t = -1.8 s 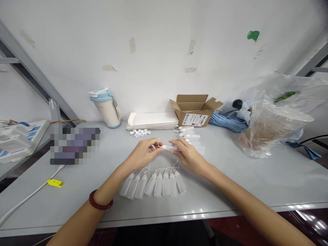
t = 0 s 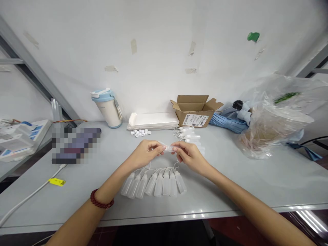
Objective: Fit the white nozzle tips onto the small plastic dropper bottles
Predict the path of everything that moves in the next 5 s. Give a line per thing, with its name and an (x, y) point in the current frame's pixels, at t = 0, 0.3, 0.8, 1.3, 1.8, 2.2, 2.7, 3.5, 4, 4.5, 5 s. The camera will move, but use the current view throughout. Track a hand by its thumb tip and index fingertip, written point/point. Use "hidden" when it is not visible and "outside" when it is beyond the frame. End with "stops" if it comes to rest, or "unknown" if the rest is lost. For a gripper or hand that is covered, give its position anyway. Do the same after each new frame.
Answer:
small translucent dropper bottle: (171, 148) (171, 149) (172, 150) (171, 150) (172, 149) (172, 149) (172, 148) (197, 135) (198, 140) (195, 137) (195, 137)
small translucent dropper bottle: (181, 183) (181, 183) (181, 183) (181, 183) (181, 183) (181, 183) (181, 183) (181, 183) (181, 183) (179, 183) (182, 168)
white nozzle tip: (165, 148) (165, 148) (167, 150) (166, 150) (167, 149) (166, 149) (166, 148) (190, 136) (190, 140) hidden hidden
white nozzle tip: hidden hidden hidden hidden hidden hidden hidden hidden (133, 136) (148, 137) (160, 148)
left hand: (166, 146)/(166, 153) (167, 149)/(167, 152) (168, 148)/(167, 156) (167, 148)/(165, 157) (168, 148)/(166, 156) (168, 153)/(167, 152) (166, 145)/(167, 151) (132, 136)/(135, 133) (133, 137)/(134, 135) (151, 139)/(147, 136) (164, 150)/(164, 146)
right hand: (173, 148)/(170, 151) (173, 148)/(170, 153) (173, 148)/(170, 152) (173, 149)/(170, 151) (175, 148)/(171, 152) (174, 147)/(174, 155) (175, 146)/(173, 152) (195, 137)/(193, 135) (196, 141)/(194, 139) (181, 183)/(197, 180) (184, 174)/(194, 174)

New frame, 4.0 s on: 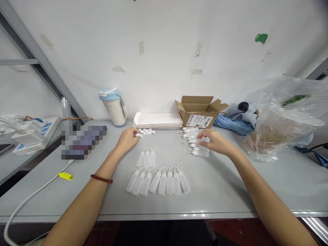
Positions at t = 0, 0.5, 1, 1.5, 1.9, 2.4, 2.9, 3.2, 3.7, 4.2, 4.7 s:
small translucent dropper bottle: (184, 182) (183, 182) (186, 167) (175, 154) (175, 148) (177, 150) stops
white nozzle tip: (138, 135) (153, 136) (164, 147) (168, 146) (168, 147) (170, 148) (170, 149) (171, 149) (174, 150) (173, 152) (170, 150)
left hand: (138, 136)/(139, 134) (156, 138)/(152, 135) (168, 149)/(168, 145) (170, 148)/(170, 144) (171, 147)/(169, 146) (172, 146)/(171, 146) (174, 151)/(173, 150) (174, 147)/(172, 155) (176, 150)/(175, 157) (177, 153)/(176, 155) (174, 152)/(172, 155)
right hand: (199, 141)/(198, 140) (185, 182)/(202, 180) (187, 174)/(198, 174) (175, 158)/(178, 166) (177, 148)/(175, 151) (180, 144)/(181, 150) (179, 143)/(181, 149) (178, 143)/(181, 150) (180, 142)/(181, 150) (180, 141)/(179, 149) (178, 152)/(174, 150)

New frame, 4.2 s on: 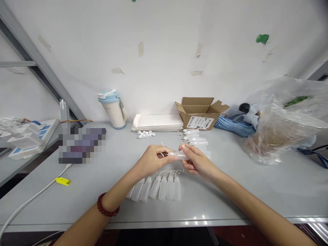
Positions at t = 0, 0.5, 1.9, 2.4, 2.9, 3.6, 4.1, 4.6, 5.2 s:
small translucent dropper bottle: (181, 156) (179, 154) (178, 154) (179, 151) (197, 126) (194, 131) stops
small translucent dropper bottle: (177, 189) (177, 189) (177, 189) (177, 189) (177, 189) (177, 189) (177, 190) (185, 188) (179, 156)
white nozzle tip: (174, 156) (171, 154) (171, 153) (172, 152) (190, 126) hidden hidden hidden hidden
white nozzle tip: hidden hidden hidden hidden hidden hidden (141, 136) (141, 137) (163, 146)
left hand: (178, 157)/(177, 159) (175, 156)/(173, 159) (173, 150)/(170, 162) (172, 153)/(171, 154) (135, 136)/(138, 136) (141, 137)/(143, 136) (142, 138)/(144, 135) (143, 139)/(144, 137) (165, 147)/(165, 145)
right hand: (181, 145)/(180, 153) (179, 156)/(175, 153) (179, 154)/(176, 155) (181, 147)/(184, 155) (199, 127)/(195, 124) (187, 149)/(186, 154) (186, 193)/(176, 194) (186, 191)/(182, 194) (181, 162)/(177, 164)

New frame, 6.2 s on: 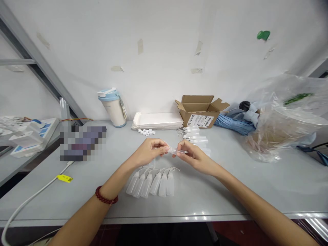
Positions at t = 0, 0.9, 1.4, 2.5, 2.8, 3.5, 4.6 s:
left hand: (170, 148)/(170, 151) (172, 146)/(169, 155) (172, 145)/(170, 155) (173, 148)/(171, 157) (173, 149)/(173, 155) (173, 146)/(172, 156) (174, 150)/(175, 155)
right hand: (178, 153)/(177, 152) (178, 151)/(174, 148) (178, 150)/(178, 148) (179, 150)/(178, 148) (179, 150)/(178, 149) (180, 148)/(180, 149) (180, 146)/(183, 150)

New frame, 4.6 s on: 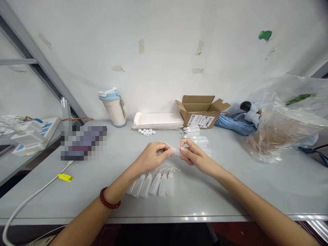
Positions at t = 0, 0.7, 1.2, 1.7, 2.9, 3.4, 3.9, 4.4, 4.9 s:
small translucent dropper bottle: (178, 152) (190, 134) (194, 129) (194, 129) (194, 129) (194, 129) (194, 129) hidden hidden
small translucent dropper bottle: (170, 185) (170, 185) (170, 185) (170, 185) (170, 185) (175, 162) (174, 151) (174, 152) (176, 149)
white nozzle tip: (173, 151) (183, 130) (187, 130) (187, 130) hidden hidden hidden hidden hidden
white nozzle tip: hidden hidden hidden (149, 134) (159, 143) (160, 142) (168, 144) (171, 145) (170, 147)
left hand: (174, 150)/(175, 156) (155, 138)/(157, 139) (147, 137)/(152, 135) (147, 137)/(152, 136) (162, 146)/(161, 143) (163, 145)/(161, 141) (168, 146)/(168, 142) (172, 148)/(172, 145) (172, 148)/(171, 148)
right hand: (181, 146)/(183, 150) (190, 136)/(191, 137) (201, 131)/(198, 131) (201, 132)/(197, 133) (177, 189)/(168, 191) (178, 172)/(173, 174) (177, 162)/(171, 164) (178, 162)/(173, 166) (181, 148)/(178, 148)

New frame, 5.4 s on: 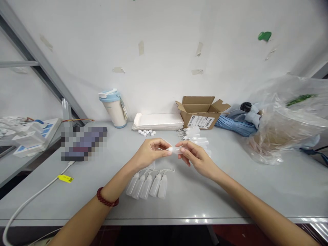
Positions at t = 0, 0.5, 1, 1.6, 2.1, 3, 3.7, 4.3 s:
small translucent dropper bottle: (177, 150) (176, 151) (177, 151) (177, 150) (177, 150) (183, 141) (197, 124) (196, 129)
white nozzle tip: (170, 150) (170, 151) (171, 150) (171, 149) (172, 149) (176, 140) (190, 123) hidden
left hand: (173, 153)/(171, 149) (173, 148)/(171, 158) (174, 150)/(174, 157) (174, 152)/(173, 158) (173, 149)/(174, 156) (166, 143)/(166, 149) (152, 137)/(156, 133) (148, 139)/(153, 139)
right hand: (180, 149)/(176, 148) (181, 149)/(173, 149) (182, 148)/(174, 149) (182, 147)/(175, 151) (181, 143)/(177, 152) (186, 138)/(182, 141) (198, 125)/(194, 121) (186, 146)/(180, 145)

